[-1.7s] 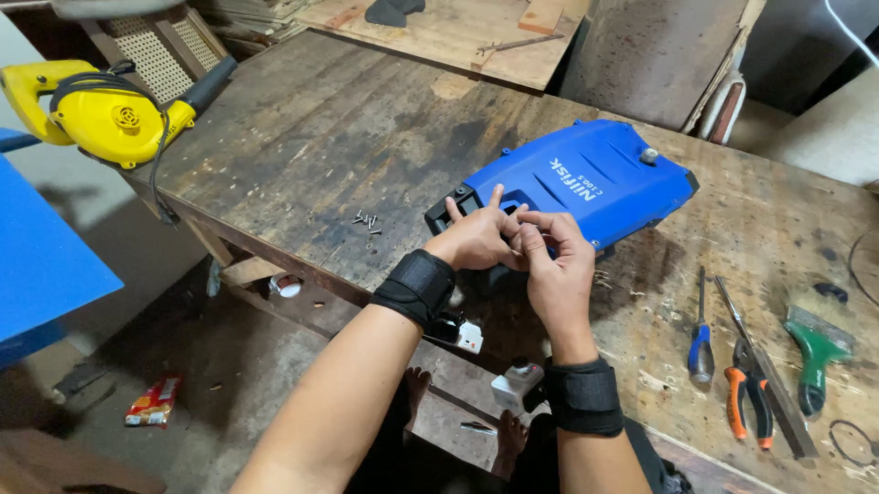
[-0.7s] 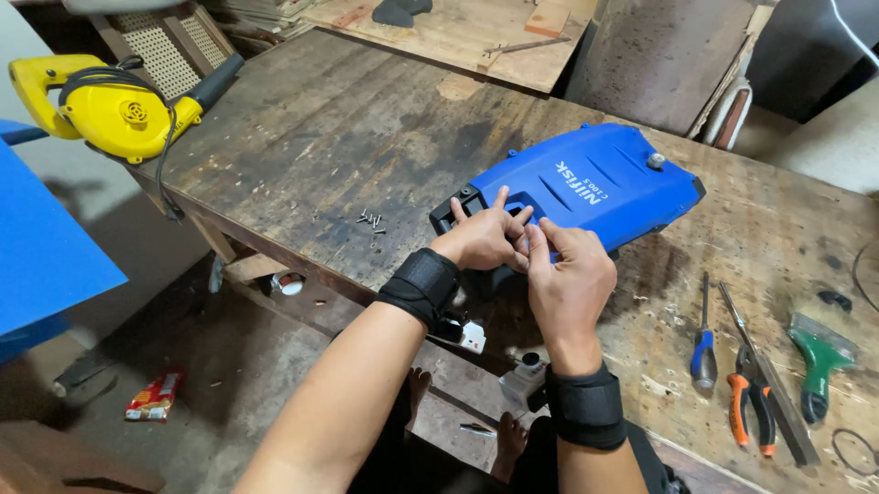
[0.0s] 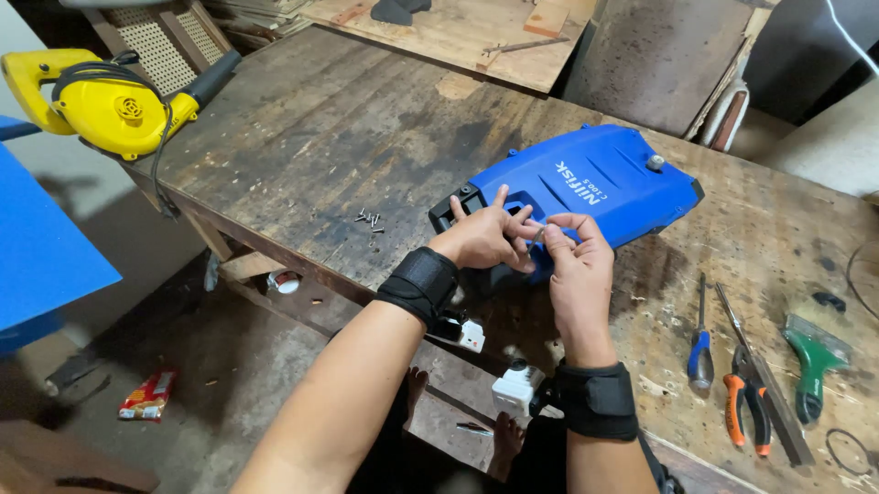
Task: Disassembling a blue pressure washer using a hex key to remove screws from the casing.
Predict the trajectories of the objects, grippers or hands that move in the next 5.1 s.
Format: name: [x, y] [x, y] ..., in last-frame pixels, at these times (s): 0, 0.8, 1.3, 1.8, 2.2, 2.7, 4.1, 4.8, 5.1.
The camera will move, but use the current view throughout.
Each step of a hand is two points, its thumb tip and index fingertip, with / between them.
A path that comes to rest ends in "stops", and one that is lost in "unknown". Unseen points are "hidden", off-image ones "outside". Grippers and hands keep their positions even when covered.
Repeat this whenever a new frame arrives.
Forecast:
left hand: [530, 274]/[541, 251] [528, 271]/[524, 263] [529, 271]/[538, 242] [528, 269]/[532, 250] [530, 275]/[516, 263] stops
right hand: [549, 227]/[547, 216] [547, 225]/[549, 207] [539, 242]/[524, 236] [538, 230]/[540, 210] [549, 224]/[546, 201] [537, 228]/[544, 223] [541, 227]/[547, 225] [526, 215]/[532, 218] [535, 220]/[538, 224]

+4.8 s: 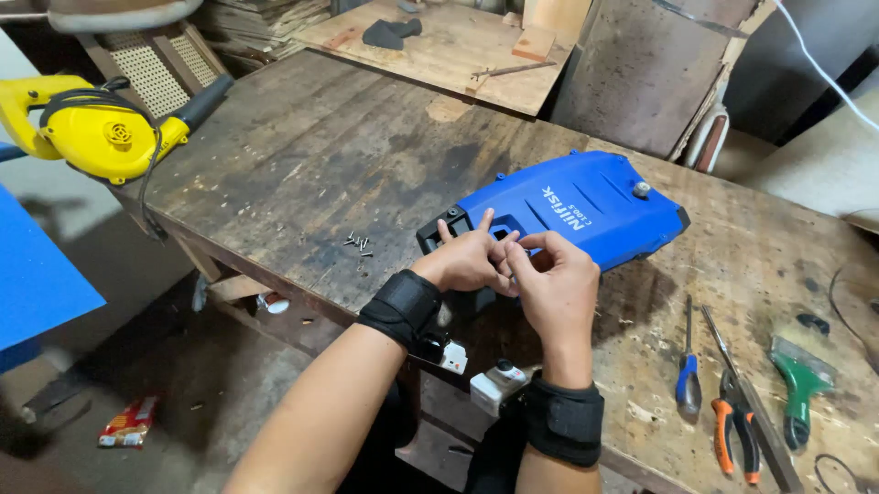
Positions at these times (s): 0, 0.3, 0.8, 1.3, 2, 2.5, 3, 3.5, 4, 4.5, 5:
right hand: [510, 241]/[516, 244] [519, 246]/[523, 249] [531, 259]/[522, 245] [511, 251]/[518, 245] [515, 242]/[495, 245] [520, 233]/[507, 263] [519, 239]/[528, 240] [516, 246]/[519, 230] [517, 241]/[504, 244] [516, 237]/[497, 256] [525, 236]/[508, 248]

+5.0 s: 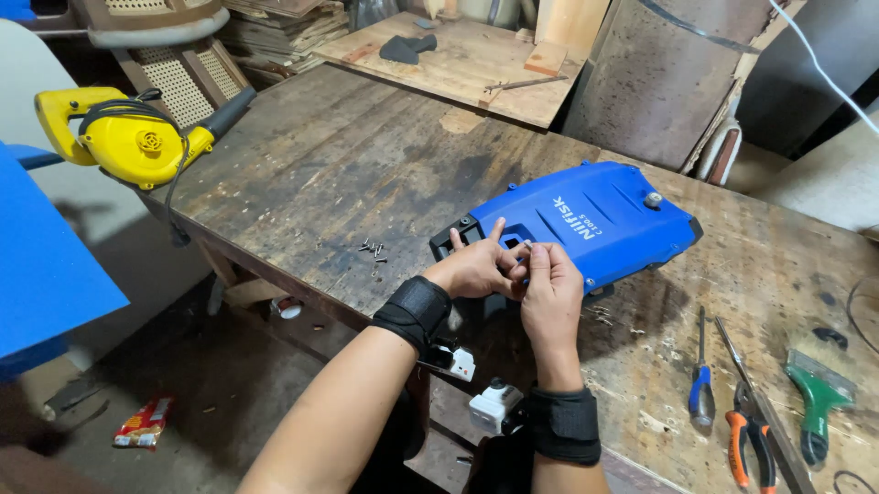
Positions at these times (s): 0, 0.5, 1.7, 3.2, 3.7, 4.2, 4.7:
blue Nilfisk pressure washer: [573, 231] [573, 231] [573, 231] [576, 238] [585, 241] [585, 239] [592, 238]
metal hex key: [523, 257] [600, 270] [682, 255] [680, 269] [638, 256] [645, 261] [642, 267]
left hand: [524, 297]/[513, 292] [528, 300]/[517, 294] [377, 244]/[373, 237] [541, 278]/[573, 233] [524, 281]/[577, 241] [530, 269]/[559, 226] [528, 269]/[566, 224]
right hand: [537, 245]/[519, 256] [620, 245]/[599, 254] [697, 256]/[676, 261] [700, 267]/[675, 275] [656, 251]/[635, 261] [662, 255]/[641, 265] [658, 258]/[640, 267]

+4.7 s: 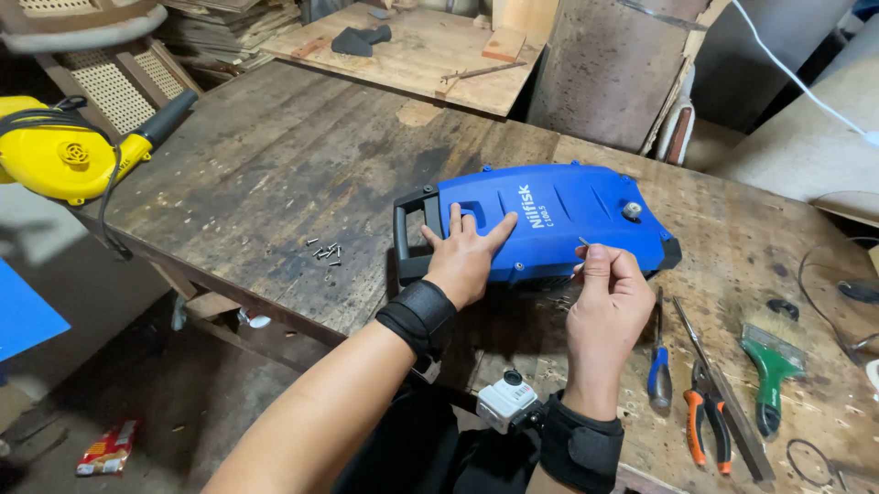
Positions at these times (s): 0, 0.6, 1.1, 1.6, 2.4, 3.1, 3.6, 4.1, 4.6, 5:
blue Nilfisk pressure washer: [538, 226] [532, 260] [509, 279] [518, 281] [522, 287] stops
metal hex key: [582, 254] [567, 271] [521, 292] [507, 289] [495, 304] stops
left hand: [479, 262]/[513, 214] [456, 300]/[503, 248] [456, 345]/[491, 248] [513, 285]/[512, 243] [496, 312]/[491, 217] [483, 310]/[493, 219] [479, 315]/[498, 219] stops
right hand: [597, 244]/[581, 254] [589, 243]/[571, 254] [533, 263]/[527, 275] [511, 276]/[509, 285] [502, 280]/[498, 284] stops

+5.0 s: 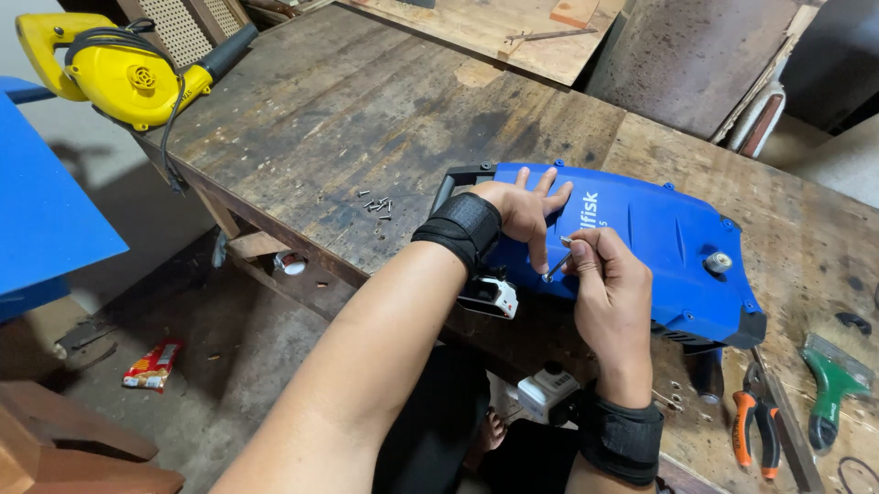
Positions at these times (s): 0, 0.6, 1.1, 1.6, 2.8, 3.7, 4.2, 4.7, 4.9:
metal hex key: [562, 262] [560, 248] [564, 249] [573, 253] [554, 262] [549, 254] [546, 252] [552, 262] [554, 262]
right hand: [576, 240]/[569, 246] [556, 262]/[561, 259] [549, 269]/[558, 269] [556, 275]/[558, 272] [561, 242]/[558, 223] [557, 242]/[546, 237] [550, 241]/[547, 232] [557, 239]/[570, 230] [562, 239]/[578, 231]

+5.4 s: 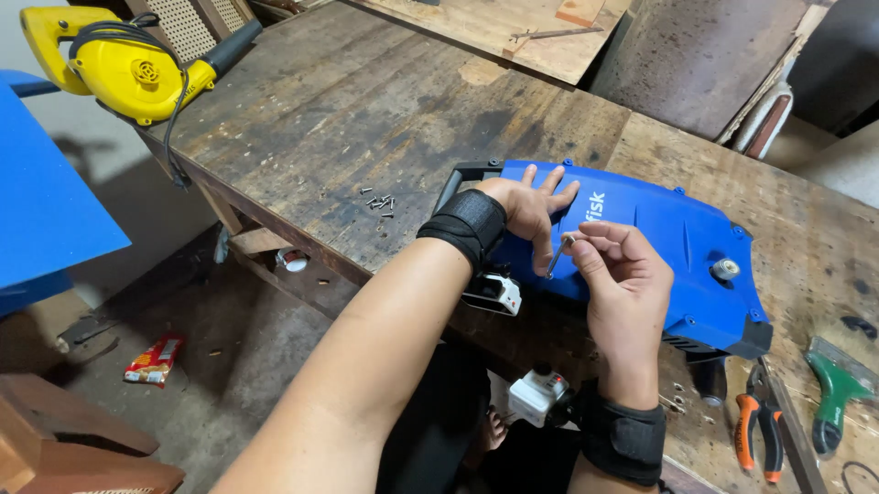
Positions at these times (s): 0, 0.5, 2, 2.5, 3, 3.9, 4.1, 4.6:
metal hex key: [558, 257] [567, 241] hidden [555, 265] [565, 260] [551, 282] [557, 282] [560, 282]
left hand: [536, 275]/[574, 185] [540, 275]/[574, 182] [529, 278]/[574, 187] [524, 282]/[582, 193] [518, 282]/[564, 193] [523, 269]/[573, 185] [529, 263]/[571, 186] [548, 273]/[570, 187]
right hand: [578, 242]/[584, 227] [571, 241]/[565, 229] [538, 379]/[532, 369] [576, 296]/[578, 282] [579, 283]/[586, 278] [574, 297]/[576, 289] stops

